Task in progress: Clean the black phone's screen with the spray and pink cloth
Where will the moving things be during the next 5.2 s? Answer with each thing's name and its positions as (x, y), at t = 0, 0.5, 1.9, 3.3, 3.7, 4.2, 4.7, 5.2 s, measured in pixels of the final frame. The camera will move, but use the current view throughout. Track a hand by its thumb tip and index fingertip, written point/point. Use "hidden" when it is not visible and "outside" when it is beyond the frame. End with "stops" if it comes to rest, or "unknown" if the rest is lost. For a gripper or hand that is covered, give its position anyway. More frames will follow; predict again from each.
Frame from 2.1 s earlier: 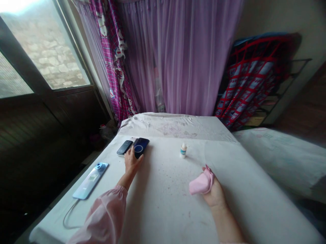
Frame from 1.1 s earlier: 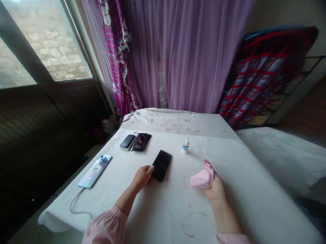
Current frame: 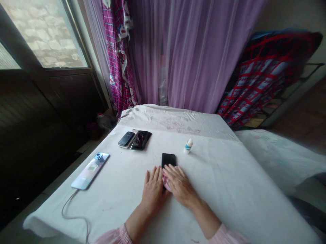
black phone with ring on its back: (169, 165) (170, 174) (171, 171) stops
pink cloth: (167, 179) (163, 154) (157, 157) (164, 142) (161, 159) (164, 163) (165, 165) (166, 166)
small white spray bottle: (188, 146) (188, 146) (188, 153) (190, 169) (190, 172) (176, 171) (177, 168) (177, 164)
left hand: (169, 187)/(165, 170) (170, 187)/(164, 169) (159, 153)/(159, 146) (167, 134)/(168, 138) (159, 150)/(162, 150) (157, 150)/(167, 152) (161, 153)/(169, 153) (158, 152)/(169, 153)
right hand: (168, 178)/(162, 169) (164, 151)/(162, 148) (190, 150)/(197, 142) (190, 162)/(188, 153) (188, 164)/(185, 155) (175, 166)/(174, 157) (175, 167)/(175, 158) (176, 166)/(175, 156)

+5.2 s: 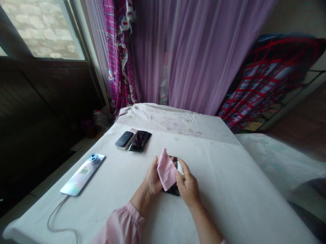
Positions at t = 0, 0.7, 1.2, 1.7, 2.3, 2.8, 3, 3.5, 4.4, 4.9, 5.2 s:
black phone with ring on its back: (173, 186) (173, 186) (173, 186) (173, 186) (173, 186) (173, 186) (173, 186) (173, 186) (173, 174) stops
pink cloth: (167, 170) (166, 169) (163, 167) (162, 166) (161, 165) (161, 164) (162, 165) (172, 167) (174, 161) (175, 161) (175, 158)
small white spray bottle: (180, 170) (204, 163) (214, 162) (199, 146) (190, 142) stops
left hand: (158, 155)/(170, 157) (157, 154)/(170, 156) (156, 153)/(164, 152) (157, 154)/(164, 152) (155, 152)/(162, 151) (156, 152)/(162, 150) (158, 154)/(165, 151) (168, 161)/(169, 158) (179, 189)/(168, 162) (175, 191)/(164, 166) (174, 190)/(164, 166)
right hand: (178, 172)/(177, 159) (201, 161)/(208, 153) (211, 158)/(215, 157) (195, 145)/(199, 142) (183, 143)/(192, 137) (191, 155)/(188, 154) (172, 162)/(170, 159) (181, 166)/(177, 160) (174, 159)/(173, 157) (181, 162)/(173, 160) (181, 162)/(172, 158)

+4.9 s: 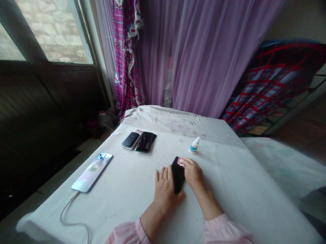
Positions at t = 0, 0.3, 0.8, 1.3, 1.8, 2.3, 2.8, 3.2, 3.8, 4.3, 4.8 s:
pink cloth: (181, 162) (181, 159) (175, 171) (179, 160) (176, 160) (180, 161) (185, 162) (183, 169) (187, 168) (187, 166) (188, 162)
left hand: (181, 192)/(170, 166) (180, 191)/(170, 166) (178, 187)/(170, 165) (179, 200)/(172, 168) (182, 203)/(169, 166) (180, 199)/(170, 167) (178, 196)/(170, 167) (178, 196)/(169, 167) (176, 196)/(170, 167) (175, 197)/(169, 176) (174, 195)/(172, 169)
right hand: (186, 163)/(178, 161) (187, 163)/(178, 159) (182, 178)/(170, 173) (183, 165)/(173, 160) (182, 164)/(172, 161) (188, 167)/(178, 162) (192, 166)/(182, 161) (189, 174)/(178, 170) (194, 172)/(184, 165) (189, 166)/(183, 161) (191, 164)/(185, 160)

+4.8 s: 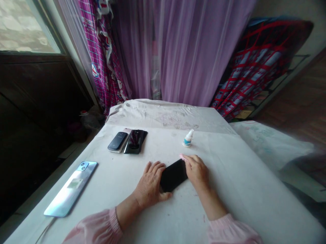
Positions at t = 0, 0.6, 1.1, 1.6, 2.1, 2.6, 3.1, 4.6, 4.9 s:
pink cloth: (183, 158) (176, 163) (177, 164) (177, 164) (181, 160) (184, 156) (180, 159) (185, 170) (184, 160)
light blue phone: (72, 188) (72, 188) (77, 191) (59, 212) stops
left hand: (172, 196)/(168, 168) (175, 198)/(167, 169) (95, 169)/(95, 164) (117, 184)/(112, 168) (177, 197)/(165, 172) (174, 195)/(166, 172) (176, 196)/(166, 172) (176, 198)/(171, 173) (175, 195)/(174, 176)
right hand: (186, 160)/(180, 156) (181, 167)/(175, 161) (181, 165)/(175, 161) (182, 165)/(176, 160) (186, 162)/(180, 157) (188, 156)/(181, 154) (184, 160)/(177, 157) (189, 170)/(182, 167) (188, 159)/(182, 157)

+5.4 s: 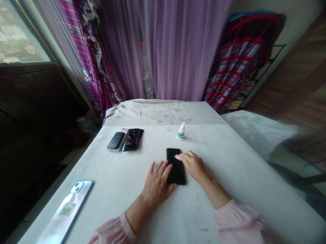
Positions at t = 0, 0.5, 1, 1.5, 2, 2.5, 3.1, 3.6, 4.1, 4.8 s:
black phone with ring on its back: (175, 166) (176, 166) (175, 166) (173, 157) (177, 153) (176, 149) (177, 151) (176, 156) (177, 155) (181, 165)
pink cloth: (178, 157) (178, 164) (187, 164) (187, 160) (185, 156) (186, 150) (187, 144) (196, 152) (195, 153) (199, 161)
left hand: (176, 185)/(173, 167) (175, 185)/(174, 167) (178, 185)/(173, 165) (167, 164)/(168, 159) (168, 155)/(172, 149) (169, 140)/(173, 136) (175, 153)/(174, 151) (170, 155)/(171, 152) (167, 155)/(170, 151) (171, 164)/(177, 160)
right hand: (182, 157)/(177, 156) (182, 165)/(175, 164) (184, 157)/(184, 159) (187, 156)/(183, 154) (183, 153)/(179, 149) (184, 141)/(183, 138) (187, 139)/(186, 141) (189, 151)/(189, 150) (190, 152)/(191, 149) (193, 159)/(191, 155)

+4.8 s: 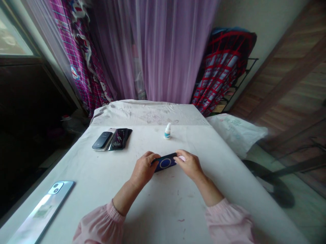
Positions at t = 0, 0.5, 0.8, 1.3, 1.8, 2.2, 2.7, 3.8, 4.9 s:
black phone with ring on its back: (165, 163) (168, 163) (169, 164) (169, 164) (168, 162) (164, 164) (166, 169) (164, 165) (152, 166)
pink cloth: (181, 159) (184, 160) (186, 161) (186, 161) (185, 158) (186, 161) (190, 169) (185, 164) hidden
left hand: (155, 161)/(161, 158) (158, 166)/(162, 163) (159, 168)/(163, 165) (159, 168)/(164, 165) (158, 164)/(162, 161) (154, 168)/(152, 167) (147, 173)/(148, 172) (147, 170)/(146, 170) unknown
right hand: (176, 157)/(174, 153) (178, 160)/(178, 158) (179, 162)/(180, 161) (180, 162)/(181, 161) (179, 159)/(182, 160) (181, 160)/(178, 160) (183, 167)/(180, 165) (178, 162)/(179, 160) (166, 189)/(159, 184)

